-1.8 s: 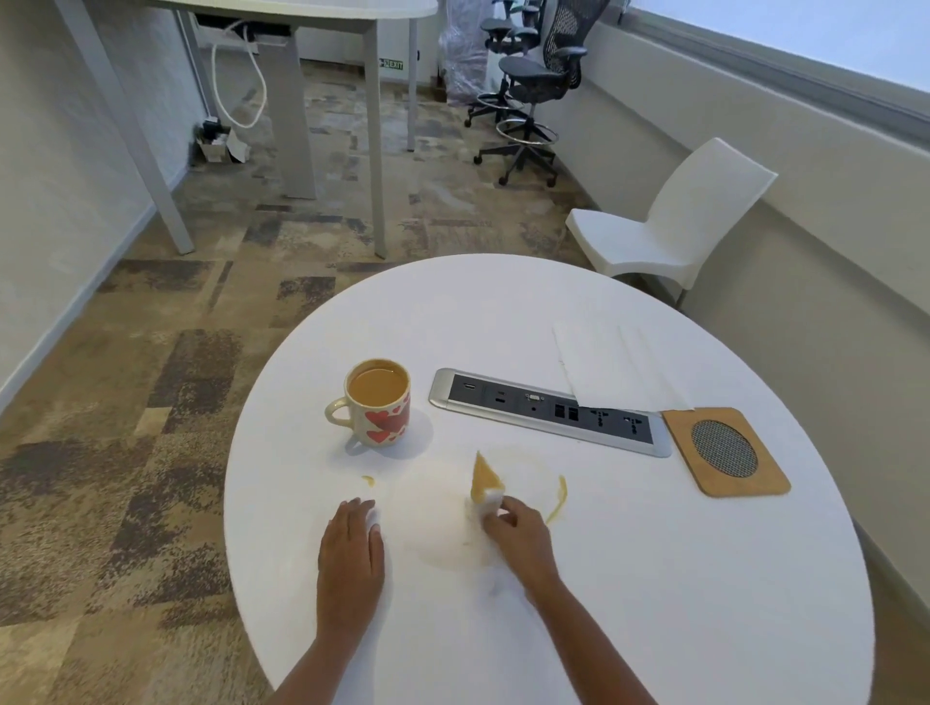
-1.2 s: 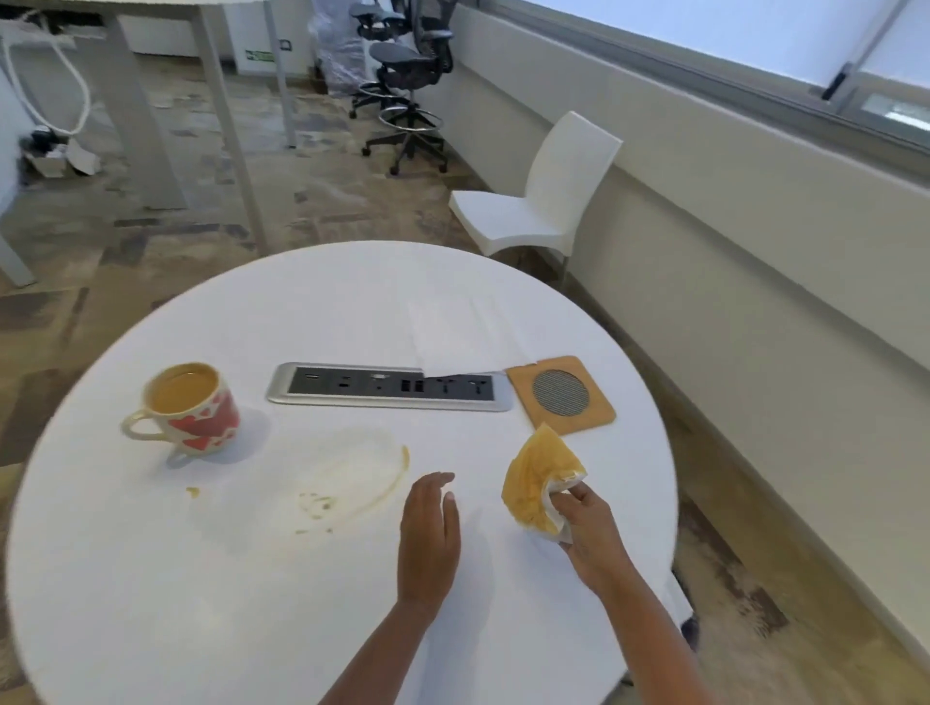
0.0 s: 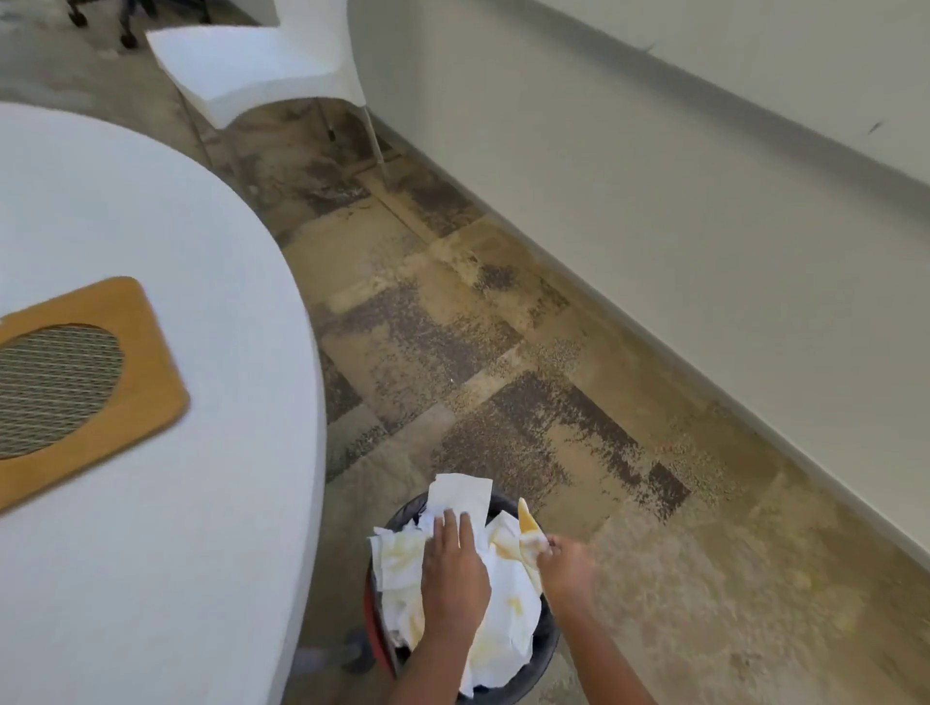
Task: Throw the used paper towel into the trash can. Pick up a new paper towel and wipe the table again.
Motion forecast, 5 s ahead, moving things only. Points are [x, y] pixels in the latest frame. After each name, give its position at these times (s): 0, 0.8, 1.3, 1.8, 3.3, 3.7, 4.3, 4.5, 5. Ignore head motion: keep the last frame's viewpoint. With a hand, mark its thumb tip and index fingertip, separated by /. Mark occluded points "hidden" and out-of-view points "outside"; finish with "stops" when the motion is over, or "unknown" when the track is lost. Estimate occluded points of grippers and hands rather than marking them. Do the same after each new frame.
coffee-soaked paper towel: [530, 538] [508, 531] hidden hidden hidden hidden hidden hidden hidden
left hand: [469, 546]/[460, 499] [472, 535]/[465, 496] [499, 523]/[475, 462] [221, 651]/[180, 516] outside outside unknown
right hand: [553, 564]/[541, 565] [484, 542]/[491, 513] [528, 502]/[516, 456] [228, 459]/[210, 390] outside outside outside unknown

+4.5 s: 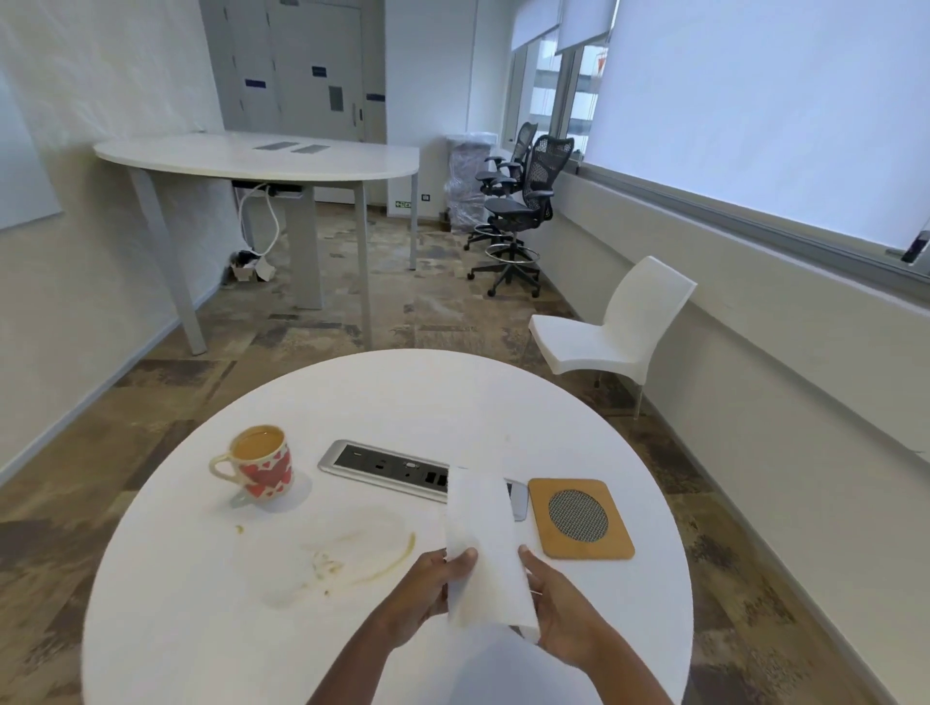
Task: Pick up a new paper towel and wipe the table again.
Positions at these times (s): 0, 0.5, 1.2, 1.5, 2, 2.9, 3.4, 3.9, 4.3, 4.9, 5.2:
white paper towel: [487, 549] [419, 575] [342, 569] [341, 565] [365, 524] [290, 562] [268, 564] [322, 582] [421, 542] [358, 586] [382, 533]
left hand: [475, 553]/[490, 562] [401, 579]/[401, 559] [291, 552]/[307, 544] [293, 531]/[305, 532] [240, 534]/[253, 522] [192, 557]/[200, 554] [185, 581]/[191, 559] [207, 596]/[214, 589] [239, 602]/[235, 603] [238, 605]/[236, 602] [234, 595]/[233, 592]
right hand: [514, 552]/[491, 580] [445, 581]/[436, 571] [367, 537]/[353, 534] [359, 503]/[321, 521] [352, 500]/[349, 505] [221, 544]/[256, 517] [219, 584]/[206, 556] [324, 582]/[291, 569] [442, 550]/[408, 518] [336, 633]/[343, 604] [380, 528]/[377, 518]

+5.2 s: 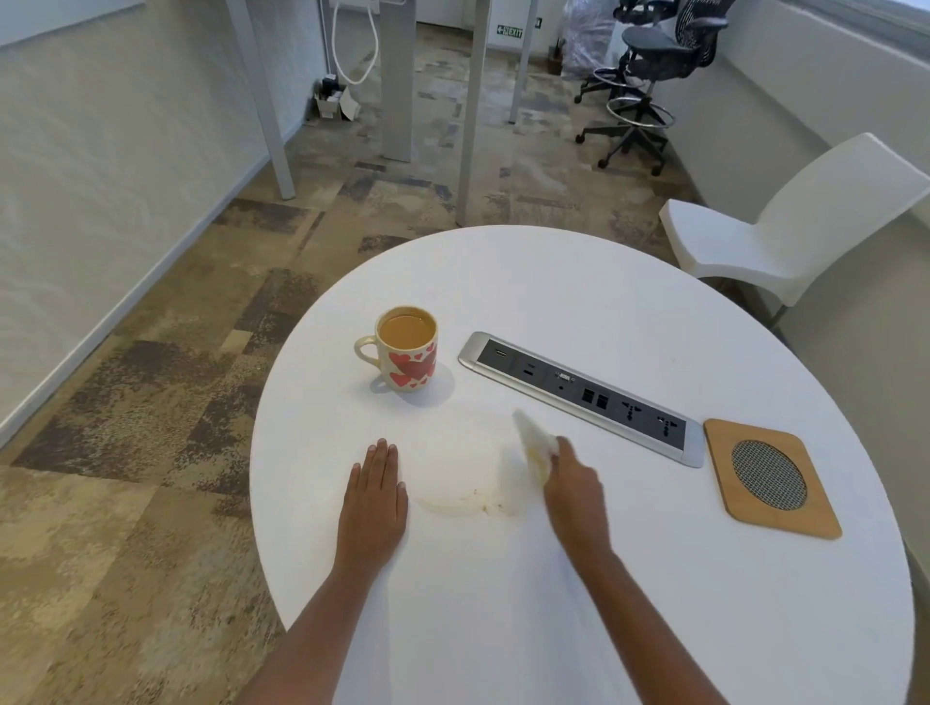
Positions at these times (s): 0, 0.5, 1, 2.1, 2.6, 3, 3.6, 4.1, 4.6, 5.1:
white paper towel: [536, 448] [550, 447] [501, 443] [508, 418] [450, 462] [572, 483] [484, 499] [434, 511] [586, 526] [595, 537]
left hand: [395, 491]/[386, 480] [398, 464]/[391, 451] [398, 454]/[393, 440] [390, 453]/[386, 442] [391, 455]/[390, 429] [388, 467]/[379, 453] [388, 494]/[381, 470] [375, 511]/[373, 472] [385, 546]/[378, 527] [384, 538]/[379, 518]
right hand: [560, 457]/[550, 440] [541, 448]/[556, 429] [461, 419]/[485, 399] [502, 433]/[490, 392] [447, 474]/[417, 452] [576, 506]/[545, 461] [471, 514]/[476, 464] [427, 534]/[403, 500] [580, 553]/[562, 503] [554, 523]/[559, 502]

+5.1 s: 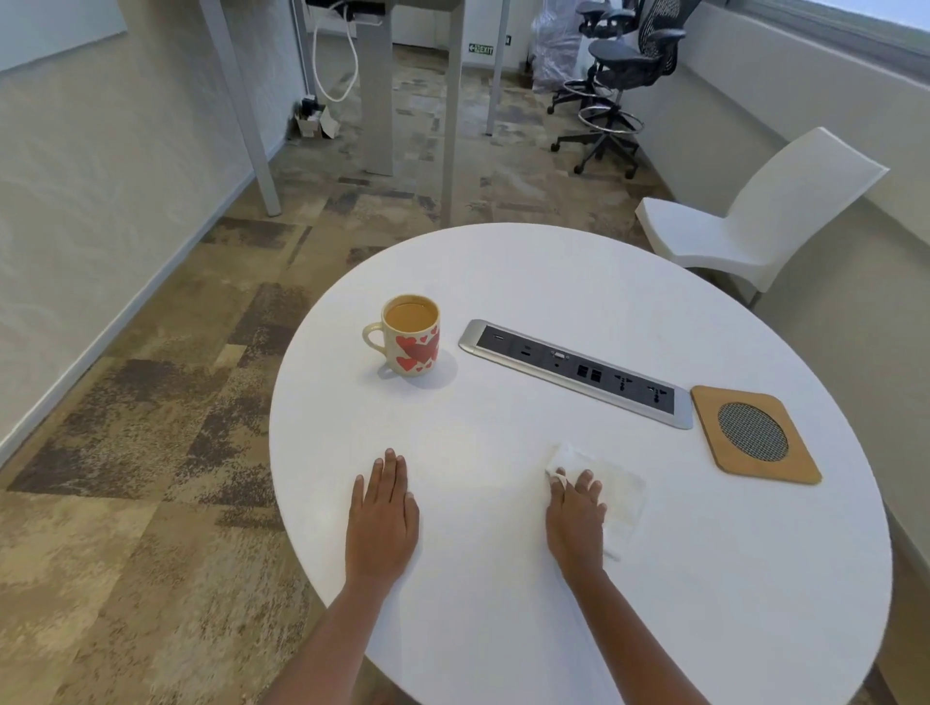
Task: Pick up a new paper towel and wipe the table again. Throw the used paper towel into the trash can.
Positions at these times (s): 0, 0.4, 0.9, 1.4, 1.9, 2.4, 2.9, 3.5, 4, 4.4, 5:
white paper towel: [599, 494] [530, 477] [531, 479] [532, 439] [403, 408] [530, 439] [457, 458] [511, 407] [566, 458] [580, 472] [808, 556]
left hand: [404, 504]/[396, 491] [396, 482]/[394, 464] [399, 477]/[400, 464] [393, 459]/[389, 447] [365, 425]/[359, 418] [390, 406]/[385, 408] [382, 420]/[378, 398] [388, 404]/[382, 426] [435, 427]/[416, 446] [539, 476]/[510, 503] [791, 581]/[779, 540]
right hand: [560, 483]/[563, 467] [485, 491]/[514, 456] [502, 484]/[550, 461] [545, 464]/[549, 429] [412, 421]/[401, 383] [542, 453]/[531, 414] [458, 479]/[451, 423] [520, 412]/[507, 382] [570, 473]/[558, 428] [607, 517]/[582, 457] [843, 594]/[815, 555]

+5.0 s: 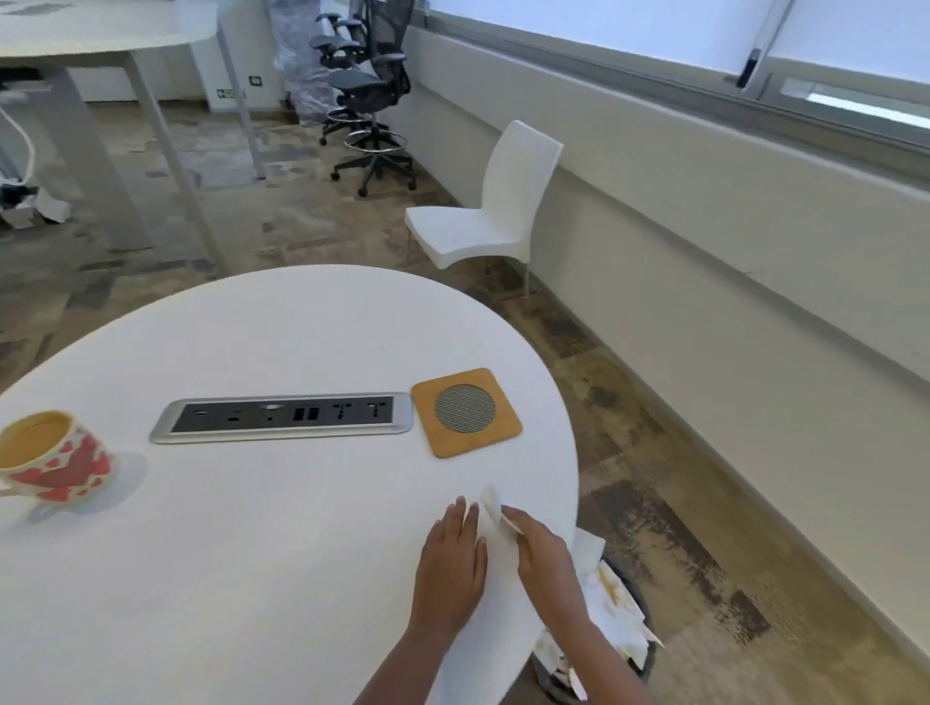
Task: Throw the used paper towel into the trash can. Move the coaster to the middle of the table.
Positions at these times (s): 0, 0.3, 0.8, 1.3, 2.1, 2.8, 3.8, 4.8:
white paper towel: [494, 512] [603, 520] [655, 565] [643, 585] hidden hidden hidden hidden
wooden coaster with mesh center: [465, 410] [465, 410] [465, 410] [465, 410] [465, 410] [465, 410] [465, 414] [322, 496]
left hand: [482, 542]/[475, 507] [587, 543]/[581, 503] [612, 548]/[608, 508] [605, 566]/[596, 527] [646, 577]/[631, 532] [474, 439]/[471, 404] [409, 399]/[426, 408] [247, 513]/[246, 516]
right hand: [521, 533]/[501, 507] [624, 544]/[608, 516] [684, 599]/[664, 565] [630, 594]/[636, 575] [643, 536]/[627, 529] [550, 419]/[539, 416] [519, 429]/[506, 437] [394, 505]/[379, 504]

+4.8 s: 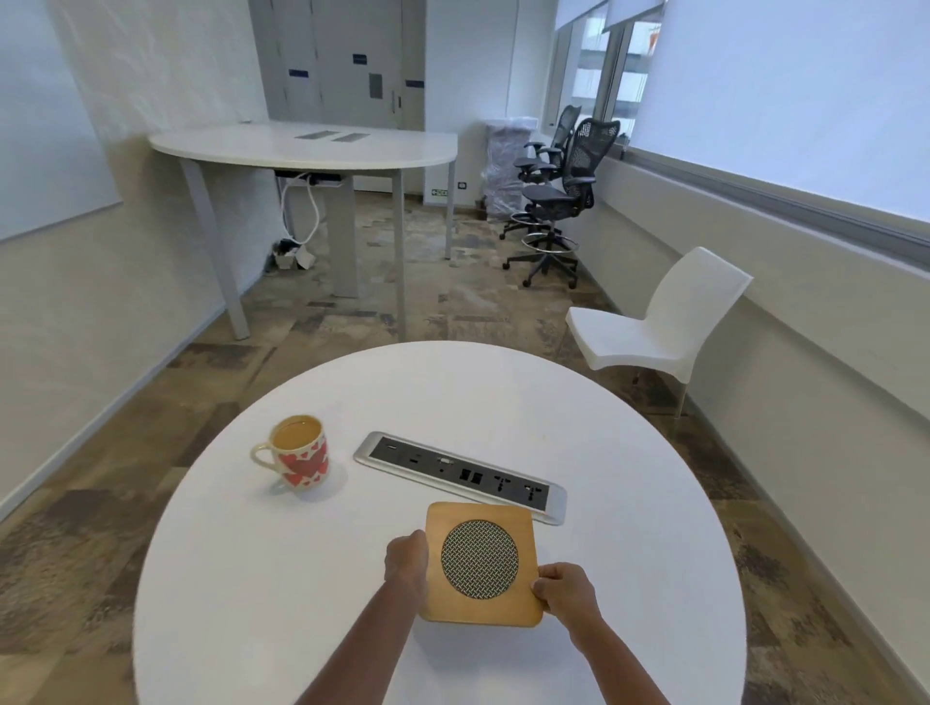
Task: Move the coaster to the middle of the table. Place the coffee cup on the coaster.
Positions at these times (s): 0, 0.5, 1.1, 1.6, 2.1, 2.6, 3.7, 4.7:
wooden coaster with mesh center: [480, 560] [381, 551] [383, 552] [382, 552] [374, 558] stops
coffee mug with red hearts: [299, 451] [299, 451] [299, 451] [299, 451] [299, 451] [295, 447] [329, 458] [383, 520]
left hand: [418, 550]/[423, 553] [331, 529]/[338, 542] [341, 522]/[348, 530] [341, 520]/[347, 517] [295, 428]/[303, 410] [253, 439]/[258, 459] [294, 444]/[301, 464] [352, 501]/[357, 525]
right hand: [542, 596]/[527, 589] [427, 600]/[414, 590] [424, 597]/[419, 584] [427, 596]/[429, 585] [331, 483]/[363, 449] [292, 475]/[306, 429] [313, 483]/[343, 440] [359, 548]/[400, 504]

